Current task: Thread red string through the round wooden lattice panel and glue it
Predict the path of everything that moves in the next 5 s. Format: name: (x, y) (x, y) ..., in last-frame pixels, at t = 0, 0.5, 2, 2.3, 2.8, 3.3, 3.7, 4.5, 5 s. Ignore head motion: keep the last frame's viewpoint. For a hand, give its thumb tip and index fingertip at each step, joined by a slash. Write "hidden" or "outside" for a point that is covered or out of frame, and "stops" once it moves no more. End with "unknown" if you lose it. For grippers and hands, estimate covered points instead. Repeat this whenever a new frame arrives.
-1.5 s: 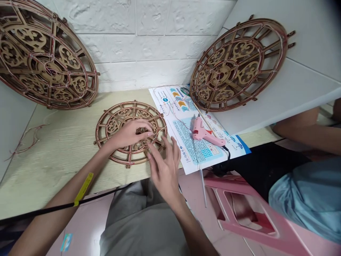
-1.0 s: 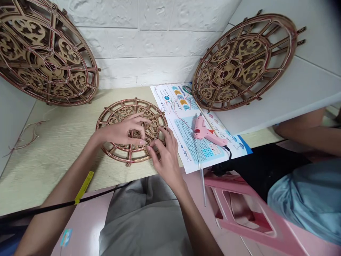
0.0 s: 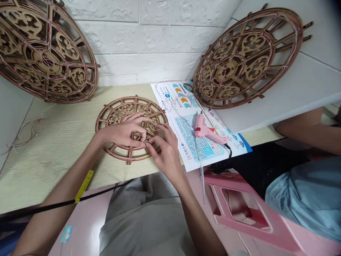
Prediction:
left hand: (144, 145)/(140, 144) (145, 145)/(141, 144) (143, 146)/(140, 144) (141, 145)/(141, 145) (143, 145)/(141, 144) (143, 146)/(140, 144) (147, 141)/(142, 141) (156, 134)/(151, 131) (157, 135)/(151, 131)
right hand: (149, 142)/(149, 143) (151, 141)/(150, 143) (151, 142)/(150, 143) (151, 143)/(150, 144) (151, 143)/(150, 144) (151, 143)/(150, 143) (156, 151)/(153, 139) (146, 156)/(150, 139) (146, 156)/(147, 143)

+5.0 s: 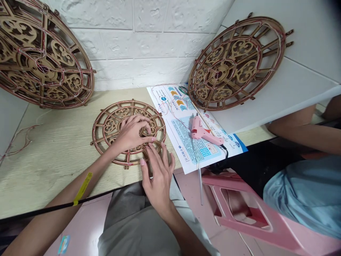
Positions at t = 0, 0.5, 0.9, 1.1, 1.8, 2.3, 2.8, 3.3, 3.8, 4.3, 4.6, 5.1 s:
left hand: (154, 139)/(148, 134) (154, 138)/(148, 135) (152, 139)/(148, 135) (152, 138)/(148, 135) (152, 139)/(148, 135) (153, 139)/(148, 136) (153, 140)/(148, 135) (153, 140)/(149, 136) (152, 142)/(150, 136) (150, 143)/(148, 137) stops
right hand: (144, 161)/(144, 147) (143, 162)/(146, 147) (143, 162)/(145, 147) (143, 162)/(143, 148) (137, 166)/(142, 151) (142, 163)/(152, 145) (142, 163)/(145, 148) (141, 165)/(144, 148) (140, 167)/(145, 150) (143, 167)/(146, 150) (142, 168)/(146, 150) (140, 168)/(147, 151)

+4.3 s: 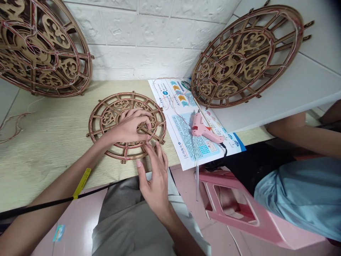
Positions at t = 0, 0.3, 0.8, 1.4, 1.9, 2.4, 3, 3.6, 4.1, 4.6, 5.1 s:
left hand: (149, 138)/(147, 132) (148, 138)/(147, 132) (148, 140)/(148, 132) (150, 141)/(147, 133) (149, 141)/(145, 133) (146, 141)/(143, 135) (142, 142)/(142, 137) (138, 144)/(142, 138) (138, 146)/(141, 140) stops
right hand: (140, 162)/(145, 145) (139, 162)/(145, 144) (137, 163)/(146, 145) (137, 163)/(144, 145) (140, 163)/(142, 145) (140, 166)/(144, 146) (139, 166)/(141, 149) (147, 167)/(142, 150) (142, 168)/(138, 160) (139, 168)/(135, 159) (127, 178)/(132, 158)

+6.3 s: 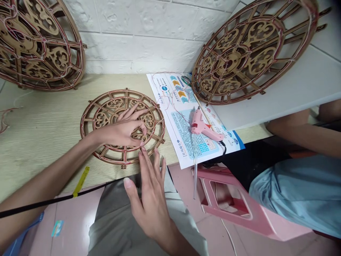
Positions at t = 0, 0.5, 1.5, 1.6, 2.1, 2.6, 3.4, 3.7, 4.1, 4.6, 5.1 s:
left hand: (142, 144)/(141, 137) (142, 144)/(142, 137) (144, 141)/(141, 135) (145, 141)/(141, 134) (145, 139)/(141, 132) (145, 137)/(140, 130) (149, 133)/(145, 131) (148, 133)/(145, 133) (147, 133)/(145, 132) (144, 133)/(141, 129) (144, 132)/(142, 130)
right hand: (127, 181)/(141, 150) (131, 176)/(139, 151) (148, 167)/(146, 152) (146, 167)/(144, 151) (138, 167)/(142, 148) (138, 166)/(142, 148) (138, 166)/(142, 149) (138, 166)/(142, 148) (161, 157)/(160, 139) (149, 150)/(149, 136) (150, 150)/(150, 136)

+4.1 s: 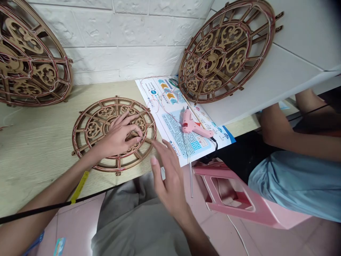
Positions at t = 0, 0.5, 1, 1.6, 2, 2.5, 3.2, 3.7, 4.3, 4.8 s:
left hand: (140, 138)/(139, 137) (137, 138)/(134, 135) (137, 138)/(135, 135) (138, 138)/(135, 137) (138, 139)/(135, 137) (137, 139)/(135, 136) (137, 139)/(134, 136) (138, 138)/(135, 136) (131, 118)/(129, 124) (133, 138)/(131, 114)
right hand: (153, 160)/(151, 144) (142, 155)/(142, 141) (144, 155)/(142, 141) (144, 157)/(141, 142) (146, 158)/(142, 143) (143, 159)/(141, 143) (145, 159)/(143, 143) (142, 160)/(141, 143) (162, 166)/(160, 151) (200, 137)/(203, 126)

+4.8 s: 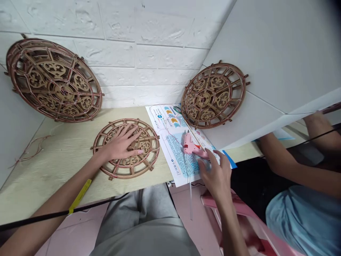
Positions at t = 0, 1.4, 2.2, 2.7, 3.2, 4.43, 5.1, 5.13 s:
pink hot glue gun: (192, 147) (198, 146) (185, 169) (194, 183) (177, 181) hidden (169, 175) (169, 175)
thin red string: (163, 127) (163, 127) (163, 127) (163, 127) (174, 140) (172, 142) stops
left hand: (142, 153)/(142, 133) (152, 149)/(147, 152) (146, 151)/(146, 152) (157, 159)/(151, 152) (155, 153)/(154, 154) stops
right hand: (201, 159)/(203, 149) (203, 155)/(202, 140) (178, 183)/(173, 173) (186, 194)/(178, 191) (171, 189)/(172, 190) unknown

